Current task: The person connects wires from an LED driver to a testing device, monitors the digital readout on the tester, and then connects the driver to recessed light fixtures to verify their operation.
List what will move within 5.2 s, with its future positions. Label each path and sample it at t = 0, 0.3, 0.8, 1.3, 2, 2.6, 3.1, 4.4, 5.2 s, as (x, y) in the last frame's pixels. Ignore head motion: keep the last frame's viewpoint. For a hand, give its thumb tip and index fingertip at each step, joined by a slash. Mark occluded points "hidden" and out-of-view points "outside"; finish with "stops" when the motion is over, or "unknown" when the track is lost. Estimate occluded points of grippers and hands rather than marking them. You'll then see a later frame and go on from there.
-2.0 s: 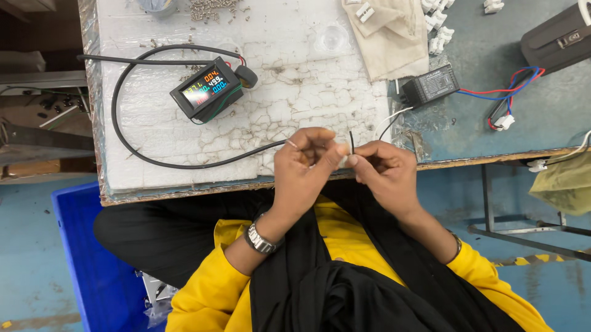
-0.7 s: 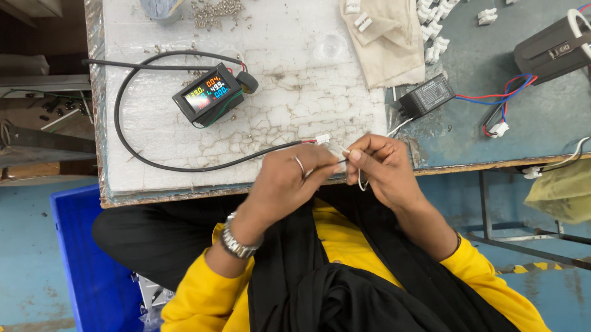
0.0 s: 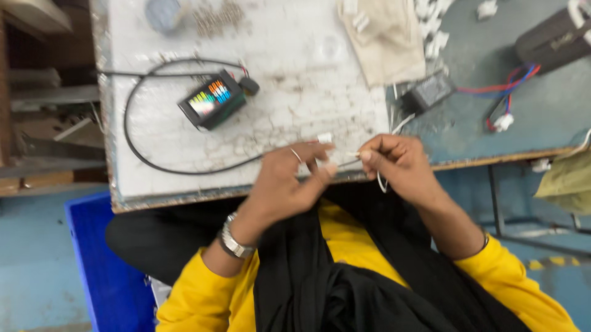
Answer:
black and white driver leads: (368, 161) (366, 165) (373, 156) (373, 160) (373, 137) (365, 141) (361, 146) stops
left hand: (332, 172)/(332, 152) (340, 165)/(341, 156) (351, 166)/(347, 153) (359, 168)/(353, 163) (322, 147)/(319, 129) (326, 155)/(324, 135) (326, 159)/(326, 138) (329, 159)/(333, 137) (330, 159)/(334, 139)
right hand: (364, 154)/(361, 159) (364, 160)/(361, 164) (374, 150)/(369, 154) (373, 158)/(372, 161) (370, 133)/(377, 132) (361, 141)/(367, 138) (358, 147)/(364, 142) stops

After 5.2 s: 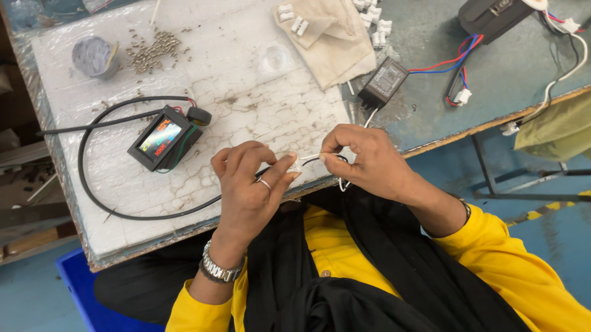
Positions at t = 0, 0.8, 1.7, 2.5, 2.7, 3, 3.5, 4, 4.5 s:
black and white driver leads: (323, 159) (323, 160) (323, 161) (341, 159) (356, 160) (367, 155) (365, 155) (346, 159) (327, 170)
left hand: (296, 176)/(293, 156) (292, 180)/(291, 162) (294, 184)/(292, 163) (302, 178)/(297, 158) (303, 174)/(298, 155) (302, 182)/(303, 159) (301, 186)/(304, 161) (321, 173)/(318, 151) (307, 150)/(320, 152)
right hand: (325, 158)/(329, 152) (324, 160)/(329, 156) (325, 161)/(330, 157) (338, 152)/(341, 150) (356, 138)/(353, 141) (371, 133)/(366, 136) (371, 131)/(366, 134) (347, 150)/(343, 149) (340, 104)/(339, 95)

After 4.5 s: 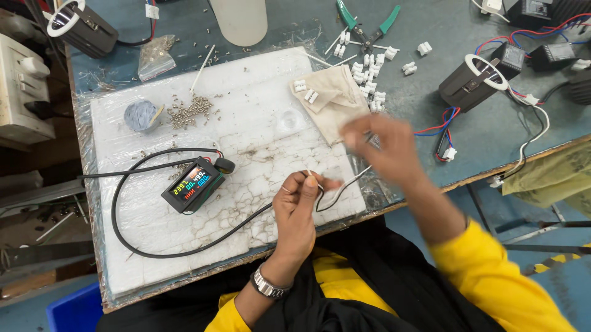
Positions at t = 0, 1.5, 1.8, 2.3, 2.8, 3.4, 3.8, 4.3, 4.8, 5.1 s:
black and white driver leads: (331, 197) (322, 196) (324, 197) (322, 194) (320, 194) (340, 187) (348, 183) stops
small white push connector: (310, 96) (347, 178) (345, 182) (344, 181) (343, 179) (364, 181) (369, 191) (370, 189) stops
left hand: (314, 180)/(325, 183) (331, 195)/(330, 197) (332, 198)/(332, 201) (329, 193)/(330, 198) (331, 191)/(330, 195) (311, 185)/(329, 171) (341, 192)/(340, 191) (340, 200)/(338, 202) (345, 197)/(342, 198) (348, 198)/(345, 197)
right hand: (341, 143)/(339, 137) (352, 190)/(345, 174) (349, 193)/(344, 175) (347, 189)/(354, 174) (344, 188)/(347, 177) (355, 189)/(351, 178) (362, 194)/(357, 186) (362, 193)/(356, 184) (361, 194)/(366, 182) (361, 195)/(368, 187)

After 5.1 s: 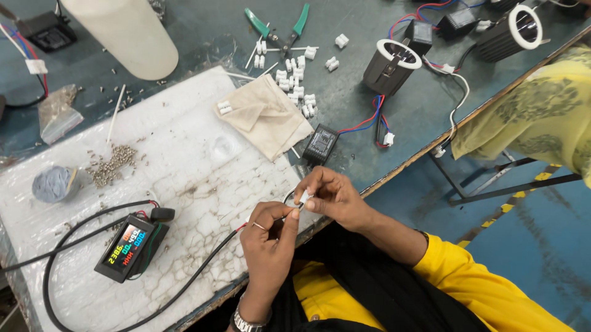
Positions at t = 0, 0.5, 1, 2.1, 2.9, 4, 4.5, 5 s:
black LED driver box: (320, 145) (320, 145) (320, 145) (320, 145) (320, 145) (323, 134) (350, 101) (393, 54)
black and white driver leads: (292, 203) (291, 202) (292, 203) (291, 200) (288, 202) (359, 153) hidden hidden
black downlight with white rim: (391, 67) (391, 67) (391, 67) (391, 67) (391, 67) (370, 17) (378, 6) outside
small white push connector: (306, 197) (306, 202) (302, 202) (302, 207) (307, 209) (363, 160) (358, 76) outside
left hand: (294, 213)/(292, 214) (292, 217)/(288, 222) (290, 219)/(286, 220) (291, 222)/(292, 217) (295, 226)/(296, 224) (371, 169)/(360, 158) outside (387, 56)/outside
right hand: (306, 206)/(312, 196) (308, 210)/(305, 198) (306, 211)/(300, 199) (301, 215)/(293, 209) (320, 186)/(316, 175) (365, 29)/(385, 10) (367, 72)/(378, 26) (400, 59)/(394, 26)

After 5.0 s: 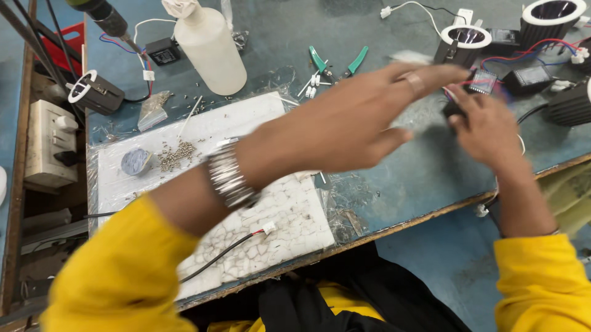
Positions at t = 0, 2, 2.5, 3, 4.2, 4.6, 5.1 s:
small white push connector: (406, 59) (373, 63) stops
black downlight with white rim: hidden hidden hidden (294, 91) (235, 119) stops
black LED driver box with leads: hidden hidden hidden hidden (372, 66) (364, 104) (347, 184)
left hand: (400, 134)/(459, 71) (187, 238)/(173, 209) (357, 104)/(339, 68) (259, 153)/(230, 135) (341, 214)/(341, 212) (335, 212)/(337, 205) (331, 190)/(324, 174)

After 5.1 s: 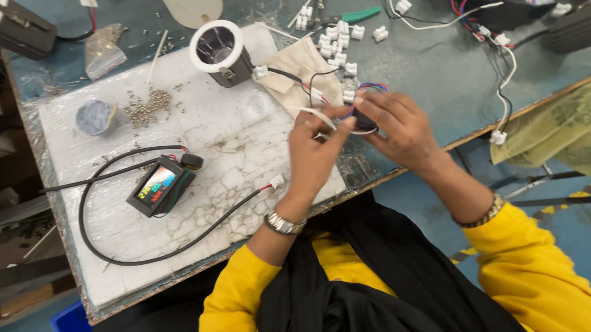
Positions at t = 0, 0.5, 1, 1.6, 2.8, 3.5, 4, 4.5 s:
black LED driver box with leads: (368, 116) (370, 123) (360, 138) (343, 141) (369, 136) (370, 135) (376, 139) (377, 137)
left hand: (350, 124)/(341, 107) (269, 162)/(260, 150) (245, 196)/(248, 188) (244, 205)/(247, 200) (289, 194)/(294, 190) (303, 202)/(302, 193) (298, 206)/(290, 192) (287, 211)/(281, 213)
right hand: (361, 127)/(359, 100) (360, 137)/(350, 123) (370, 157)/(341, 141) (297, 215)/(288, 207) (301, 171)/(299, 165) (310, 179)/(292, 163) (304, 186)/(298, 192) (296, 215)/(292, 213)

